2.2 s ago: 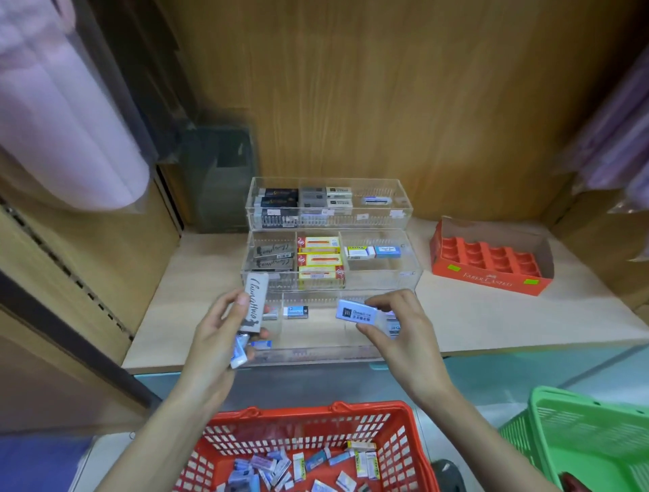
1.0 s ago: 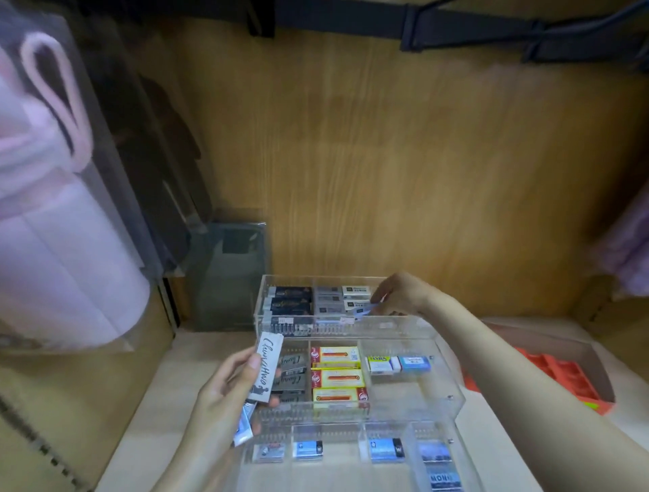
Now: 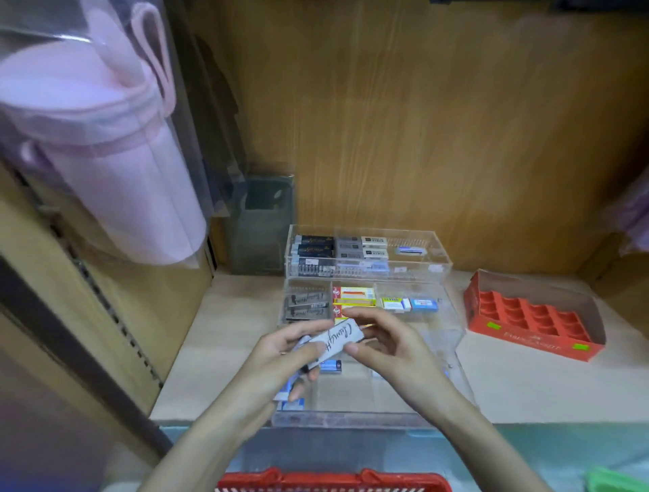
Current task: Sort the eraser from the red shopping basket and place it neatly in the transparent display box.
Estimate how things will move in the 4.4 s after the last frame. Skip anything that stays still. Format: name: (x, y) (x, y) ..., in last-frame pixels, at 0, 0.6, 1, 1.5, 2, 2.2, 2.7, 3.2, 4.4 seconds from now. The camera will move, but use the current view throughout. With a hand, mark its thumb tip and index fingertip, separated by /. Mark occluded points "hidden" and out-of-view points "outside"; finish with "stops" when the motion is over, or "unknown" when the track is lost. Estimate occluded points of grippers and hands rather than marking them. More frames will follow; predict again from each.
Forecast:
large grey Chung Hwa eraser: (333, 342) (311, 315) (310, 307) (304, 311) (300, 309) (297, 305) (309, 307) stops
small grey wrapped eraser: hidden hidden hidden (250, 355) (255, 361) (259, 363) (265, 379) (296, 409) (329, 390)
small blue eraser with black band: (286, 389) (253, 376) (247, 372) (247, 377) (250, 385) (254, 387) (257, 405) (280, 445) hidden
left hand: (336, 350)/(339, 326) (271, 336)/(274, 327) (259, 335)/(266, 324) (252, 339)/(263, 328) (259, 344)/(270, 333) (263, 345)/(274, 334) (270, 353)/(276, 349) (302, 386)/(303, 380) (308, 400)/(318, 375)
right hand: (342, 348)/(339, 314) (319, 323)/(322, 303) (320, 306)/(322, 300) (313, 310)/(320, 303) (291, 314)/(307, 298) (293, 310)/(306, 296) (342, 306)/(332, 302) (299, 422)/(295, 430) (329, 407)/(335, 376)

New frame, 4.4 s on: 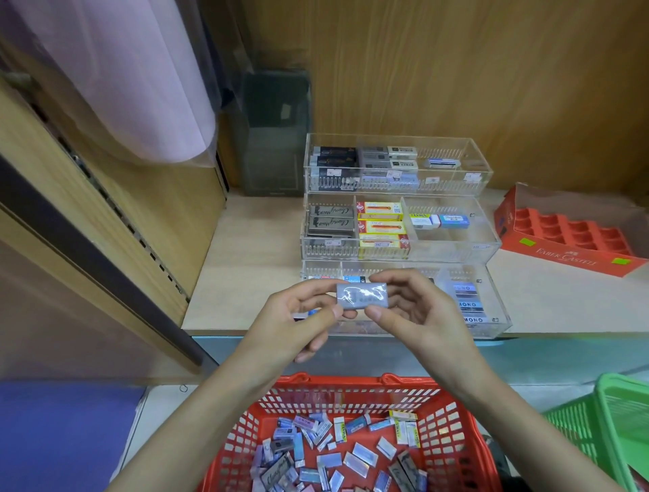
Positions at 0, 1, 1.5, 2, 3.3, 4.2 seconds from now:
small grey wrapped eraser: (362, 295) (394, 266) (422, 177) (402, 161) (398, 144) (378, 164)
small blue eraser with black band: hidden (350, 284) (335, 243) (324, 213) (301, 246) (299, 253)
left hand: (340, 306)/(350, 281) (387, 275)/(394, 272) (408, 168)/(409, 172) (339, 210)/(346, 195) (298, 221)/(316, 208) (295, 234)/(314, 218)
right hand: (363, 312)/(369, 282) (400, 266)/(395, 247) (419, 192)/(426, 169) (403, 163)/(418, 158) (390, 142)/(387, 129) (384, 156)/(407, 173)

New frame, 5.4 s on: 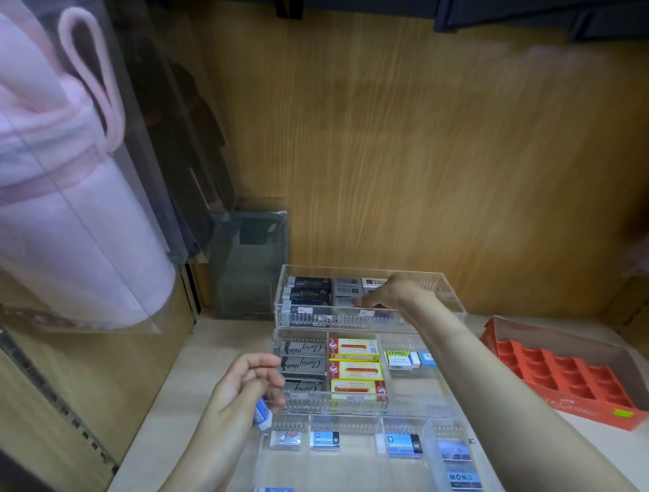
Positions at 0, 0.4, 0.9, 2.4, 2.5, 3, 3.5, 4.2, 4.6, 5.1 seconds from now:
small blue eraser with black band: (262, 413) (264, 413) (301, 448) (350, 461) (349, 457) (342, 455) (348, 449) (357, 440) stops
left hand: (260, 383)/(281, 365) (262, 383)/(283, 367) (292, 414)/(311, 414) outside outside outside outside outside outside outside
right hand: (354, 300)/(374, 297) (346, 294)/(379, 302) outside (369, 453)/(357, 447) (371, 454)/(361, 462) (371, 453)/(356, 444) (367, 457)/(350, 441) outside outside outside

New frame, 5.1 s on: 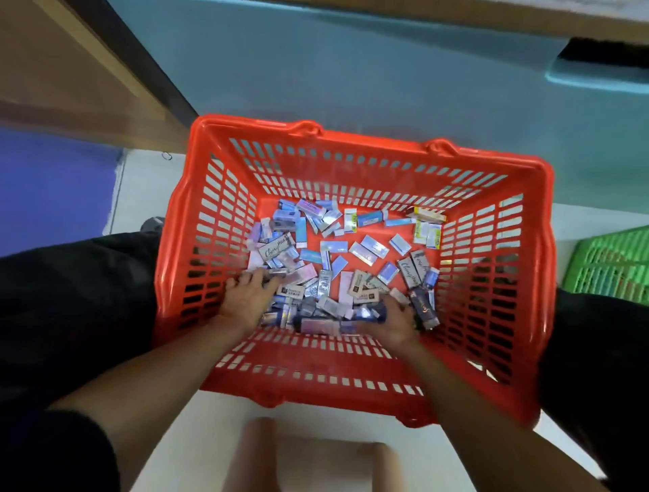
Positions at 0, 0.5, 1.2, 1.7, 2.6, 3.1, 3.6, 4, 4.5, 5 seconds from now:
small blue eraser with white tip: hidden hidden hidden hidden (381, 132) outside outside outside outside outside
small blue and black eraser: hidden hidden hidden hidden (447, 191) (527, 75) outside outside outside outside
larger blue and white eraser: hidden hidden hidden hidden (466, 122) outside outside outside outside outside
grey wrapped eraser with barcode: hidden hidden hidden hidden hidden (388, 4) outside outside outside outside
bunch of black and white erasers: hidden hidden hidden hidden (294, 191) (323, 89) outside outside outside outside
left hand: (261, 305)/(282, 269) (314, 262)/(309, 239) (322, 278)/(317, 251) (329, 271)/(304, 267) (350, 115)/(353, 155) unknown
right hand: (350, 324)/(375, 294) (365, 284)/(377, 254) (347, 280)/(352, 265) (355, 281)/(369, 258) (426, 147)/(435, 138) unknown

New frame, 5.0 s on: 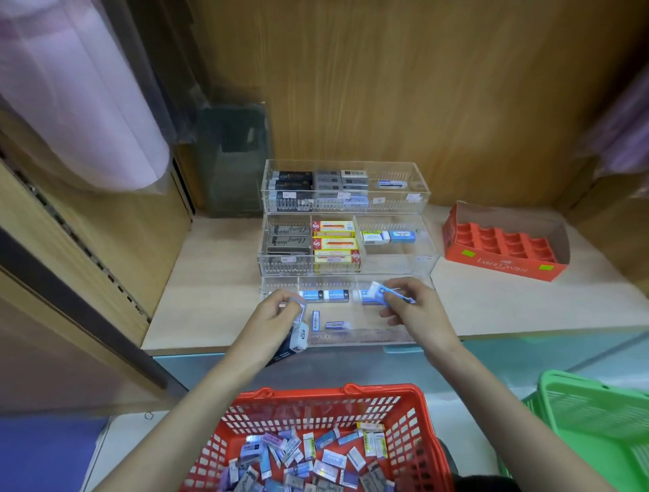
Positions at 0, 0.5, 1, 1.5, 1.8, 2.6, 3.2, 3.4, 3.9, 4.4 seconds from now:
small blue eraser with white tip: (315, 321) (315, 321) (315, 321) (315, 321) (314, 322) (313, 307) stops
small blue and black eraser: (336, 326) (336, 326) (336, 326) (336, 326) (336, 326) (336, 326) (334, 325) (325, 311) (312, 313) (313, 313)
larger blue and white eraser: (388, 293) (380, 300) (372, 309) (371, 307) hidden hidden hidden hidden hidden hidden
grey wrapped eraser with barcode: (299, 313) (302, 322) (301, 324) (293, 322) (274, 316) (269, 319) (277, 324) stops
bunch of black and white erasers: (294, 341) (297, 354) (294, 359) (283, 358) (266, 352) (262, 353) (267, 363) stops
left hand: (301, 302)/(307, 304) (303, 316)/(312, 316) (305, 321)/(308, 324) (293, 319)/(297, 322) (273, 312)/(280, 312) (268, 313)/(273, 312) (281, 317)/(291, 305) (287, 315)/(291, 305) (284, 314)/(289, 308) (280, 314)/(286, 307)
right hand: (384, 291)/(382, 288) (380, 306)/(384, 293) (375, 315)/(391, 299) (370, 306)/(378, 289) (321, 316)/(304, 313) (326, 307)/(329, 299) (332, 325)/(334, 323) (323, 312)/(327, 311) (325, 311)/(327, 302) (327, 314)/(330, 321)

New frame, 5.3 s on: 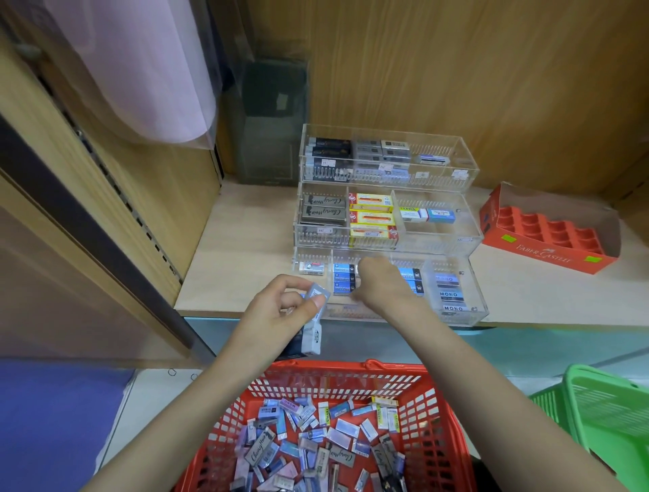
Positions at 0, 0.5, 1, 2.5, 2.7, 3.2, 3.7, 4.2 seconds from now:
grey wrapped eraser with barcode: (316, 300) (334, 305) (337, 300) (398, 163) (397, 165) stops
bunch of black and white erasers: (307, 341) (309, 343) (305, 338) (313, 245) stops
left hand: (325, 295)/(315, 289) (329, 287)/(330, 317) (326, 293)/(325, 300) (313, 217)/(325, 212) (313, 220)/(326, 215) (319, 216)/(331, 212) (315, 221)/(331, 215) (315, 219)/(328, 211)
right hand: (356, 288)/(363, 283) (338, 309)/(340, 296) (344, 315)/(348, 274) (409, 162)/(420, 159) (405, 163)/(419, 163) (382, 167)/(412, 165) (388, 163)/(413, 162) (384, 162)/(411, 162)

